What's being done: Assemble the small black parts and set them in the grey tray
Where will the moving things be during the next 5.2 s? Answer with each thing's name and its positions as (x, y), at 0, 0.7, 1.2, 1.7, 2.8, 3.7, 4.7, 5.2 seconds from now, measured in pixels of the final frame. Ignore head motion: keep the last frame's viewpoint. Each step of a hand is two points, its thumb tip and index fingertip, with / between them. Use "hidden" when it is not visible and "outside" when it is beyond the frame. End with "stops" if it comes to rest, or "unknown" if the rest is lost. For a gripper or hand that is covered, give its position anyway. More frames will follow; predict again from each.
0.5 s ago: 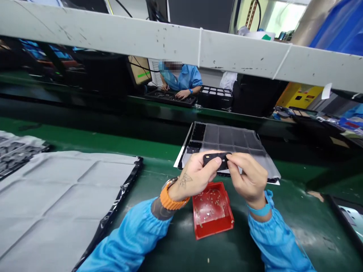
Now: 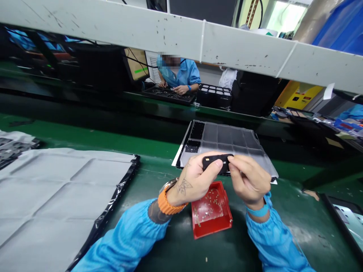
left hand: (223, 160)/(231, 159) (220, 160)/(227, 159) (222, 160)/(229, 159) (221, 162)/(230, 162) (221, 164)/(230, 164) stops

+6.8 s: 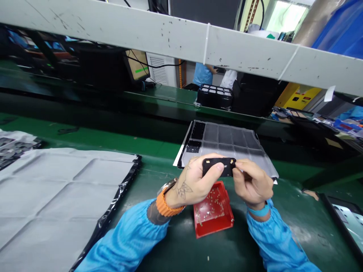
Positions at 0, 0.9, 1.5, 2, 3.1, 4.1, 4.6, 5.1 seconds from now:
left hand: (224, 164)/(229, 165) (224, 165)/(231, 166) (220, 165)/(226, 164) (218, 160)/(223, 163) (220, 169)/(227, 166) (222, 175)/(224, 179) stops
right hand: (235, 168)/(232, 166) (233, 168)/(228, 166) (232, 168)/(225, 163) (236, 171)/(232, 171) (224, 173)/(213, 166) (226, 180)/(216, 174) (225, 180)/(215, 172) (226, 180)/(216, 175)

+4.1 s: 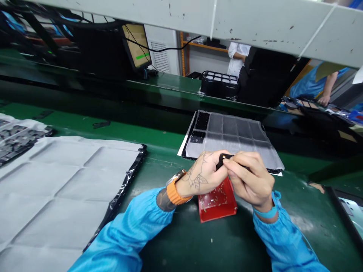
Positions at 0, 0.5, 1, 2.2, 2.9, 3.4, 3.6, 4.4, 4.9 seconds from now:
small black plastic plate: (228, 160) (227, 161) (229, 161) (231, 159) (230, 154) (229, 151) (230, 151) (229, 153) (232, 156)
left hand: (227, 165)/(229, 169) (226, 165)/(231, 170) (226, 166)/(229, 170) (227, 157)/(229, 157) (230, 157)/(228, 149) (226, 155)/(228, 145) (226, 156)/(229, 147) (224, 151)/(226, 150) (229, 151)/(229, 151)
right hand: (232, 169)/(222, 163) (231, 170)/(221, 161) (231, 169)/(221, 164) (237, 155)/(238, 159) (237, 151)/(236, 153) (236, 152)/(233, 147) (238, 150)/(234, 149) (237, 149)/(233, 150) (239, 150)/(238, 157)

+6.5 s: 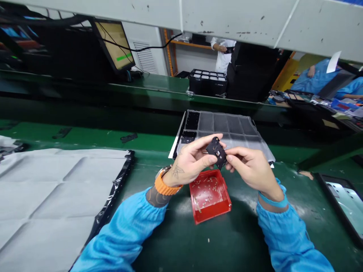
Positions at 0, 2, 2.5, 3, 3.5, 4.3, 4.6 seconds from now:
small black plastic plate: (217, 152) (216, 149) (222, 160) (222, 167) (221, 167) (222, 168) (223, 171)
right hand: (226, 157)/(220, 157) (223, 157)/(226, 163) (226, 153)/(225, 154) (229, 159)/(229, 160) (228, 161)/(229, 160) (228, 161)/(232, 163) (229, 165)/(231, 165)

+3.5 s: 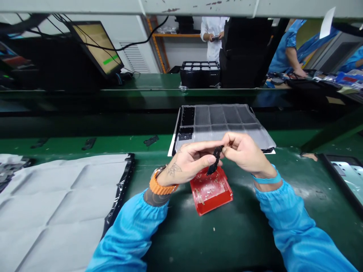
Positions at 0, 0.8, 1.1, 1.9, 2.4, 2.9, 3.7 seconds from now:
small black plastic plate: (214, 159) (215, 161) (217, 163) (213, 163) (212, 155) (220, 148) (187, 139)
small black plastic plate: (151, 141) (151, 141) (151, 141) (151, 141) (151, 141) (151, 141) (168, 140)
left hand: (218, 159)/(225, 143) (217, 161)/(225, 144) (221, 168)/(227, 147) (212, 160)/(224, 145) (209, 150)/(219, 138) (220, 155)/(224, 135) (172, 142)/(167, 139)
right hand: (221, 152)/(223, 151) (220, 153)/(225, 154) (222, 156)/(225, 157) (219, 153)/(226, 157) (220, 147)/(218, 148) (222, 156)/(230, 162) (192, 139)/(194, 138)

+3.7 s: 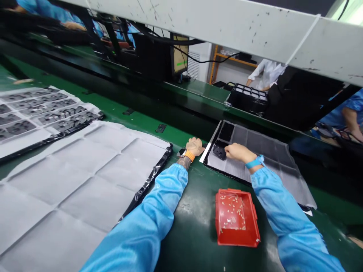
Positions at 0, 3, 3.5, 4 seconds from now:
small black plastic plate: (203, 146) (182, 168) stops
small black plastic plate: (129, 111) hidden hidden (206, 114)

